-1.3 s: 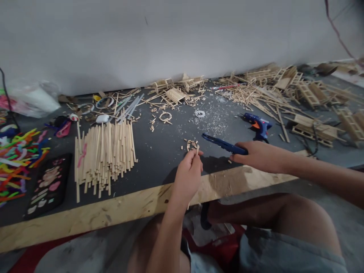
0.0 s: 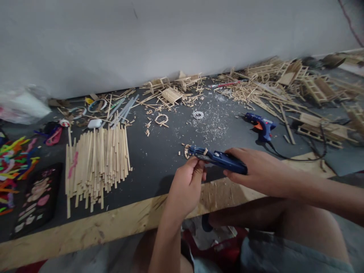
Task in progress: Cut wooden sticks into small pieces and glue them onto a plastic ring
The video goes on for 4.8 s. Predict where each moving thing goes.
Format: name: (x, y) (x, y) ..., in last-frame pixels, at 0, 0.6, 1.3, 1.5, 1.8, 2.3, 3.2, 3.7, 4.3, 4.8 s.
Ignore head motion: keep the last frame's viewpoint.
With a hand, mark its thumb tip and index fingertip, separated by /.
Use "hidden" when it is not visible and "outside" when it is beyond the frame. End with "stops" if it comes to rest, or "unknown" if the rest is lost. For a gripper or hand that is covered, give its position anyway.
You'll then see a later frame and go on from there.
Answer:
blue hand cutter: (219, 159) (221, 154) (240, 138) (241, 136) (240, 136) (240, 136) (239, 138) (238, 145) (223, 158) (217, 153)
thin wooden stick: (202, 161) (197, 164) (216, 170) (212, 167) (216, 162) (190, 161) (195, 148) (206, 151) (209, 157) (203, 159)
left hand: (203, 162)/(206, 173) (198, 161)/(204, 168) (234, 164)/(234, 164) (227, 162)/(228, 160) (235, 159)/(233, 154) (204, 150)/(203, 154) (201, 150)/(200, 154) (210, 154)/(214, 155) (211, 163)/(217, 166) (207, 159)/(212, 163)
right hand: (227, 169)/(224, 160) (230, 162)/(238, 166) (244, 149)/(247, 154) (244, 148)/(246, 154) (245, 148)/(247, 153) (243, 147)/(248, 155) (242, 149)/(244, 154) (244, 158)/(241, 159) (235, 170)/(232, 166) (228, 163)/(232, 165)

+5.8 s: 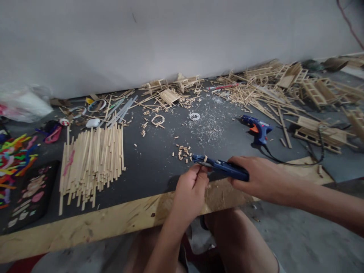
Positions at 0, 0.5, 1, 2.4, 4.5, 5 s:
blue hand cutter: (222, 166) (219, 165) (228, 151) (227, 147) (226, 146) (224, 145)
thin wooden stick: (202, 165) (202, 165) (196, 166) (163, 119) (121, 142) (129, 144)
left hand: (207, 169)/(212, 174) (206, 166)/(210, 174) (200, 167)/(205, 173) (167, 126)/(165, 126) (130, 149)/(126, 148) (135, 149)/(134, 149)
right hand: (235, 177)/(231, 174) (229, 174)/(232, 177) (234, 162)/(240, 167) (234, 157)/(241, 164) (233, 157)/(236, 160) (233, 156)/(236, 160)

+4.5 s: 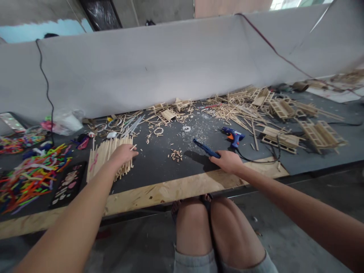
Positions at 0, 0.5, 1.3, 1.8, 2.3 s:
thin wooden stick: (132, 148) (138, 149) (139, 147) (156, 149) (140, 151)
left hand: (138, 153)/(135, 152) (141, 153)/(141, 154) (143, 150)/(141, 150) (159, 152)/(158, 153) (138, 146)/(134, 142)

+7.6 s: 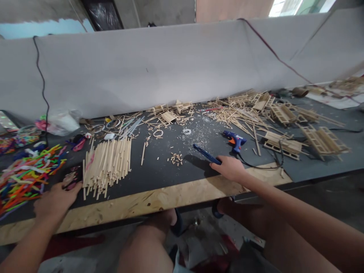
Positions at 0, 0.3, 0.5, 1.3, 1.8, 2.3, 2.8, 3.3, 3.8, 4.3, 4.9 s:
blue hand cutter: (207, 155) (207, 155) (208, 154) (209, 146) (200, 146) (202, 140) (204, 139) (204, 139) (187, 139) (185, 135) (192, 127)
right hand: (212, 163)/(218, 166) (212, 163)/(218, 166) (213, 163)/(218, 166) (210, 153)/(221, 149) (202, 152)/(210, 142) (201, 145)/(211, 139) (203, 143)/(214, 137) (203, 143)/(214, 137) (188, 133)/(193, 133) (190, 129)/(193, 132) (197, 123)/(201, 124)

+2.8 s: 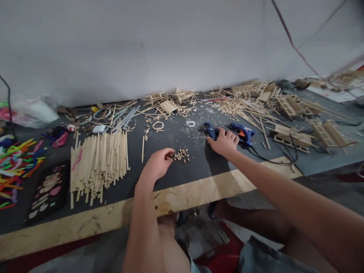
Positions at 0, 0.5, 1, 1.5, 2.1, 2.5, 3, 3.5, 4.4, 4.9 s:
blue hand cutter: (212, 132) (212, 132) (202, 132) (205, 128) (214, 117) (210, 124) (194, 134) (138, 145) (139, 150) (151, 145)
blue hot glue gun: (244, 133) (244, 133) (244, 133) (244, 133) (244, 133) (244, 133) (244, 133) (244, 133) (246, 127) (247, 123)
left hand: (172, 159)/(176, 153) (175, 154)/(176, 148) (215, 152)/(218, 146) (210, 153)/(210, 147) (199, 152)/(199, 154) (199, 151)/(200, 152) (203, 159)/(197, 150) (148, 159)/(143, 162) (144, 163)/(132, 161) (186, 127)/(186, 126)
right hand: (209, 137)/(220, 130) (210, 137)/(221, 129) (203, 125)/(205, 126) (210, 120)/(207, 123) (218, 113)/(218, 114) (215, 118)/(212, 120) (196, 138)/(197, 134) (247, 135)/(247, 134) unknown

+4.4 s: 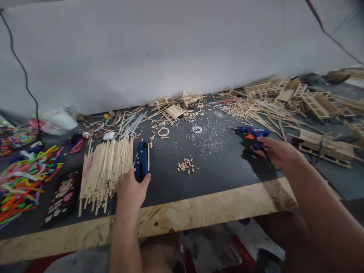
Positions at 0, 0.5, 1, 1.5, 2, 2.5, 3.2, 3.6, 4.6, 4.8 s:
blue hand cutter: (142, 160) (152, 157) stops
blue hot glue gun: (263, 134) (264, 129) (257, 132) (254, 135) stops
white plastic ring: (197, 130) (197, 130) (198, 126) (205, 125) (217, 144) (217, 145) (218, 153) (218, 153) (220, 149) (220, 150)
left hand: (148, 173)/(137, 169) (191, 135)/(192, 132) (198, 124)/(200, 125) (207, 125)/(204, 123) (215, 141)/(212, 141) (216, 146)/(214, 148) (213, 160)/(215, 161) (213, 159)/(215, 160) (215, 154)/(217, 154) (216, 154)/(217, 155)

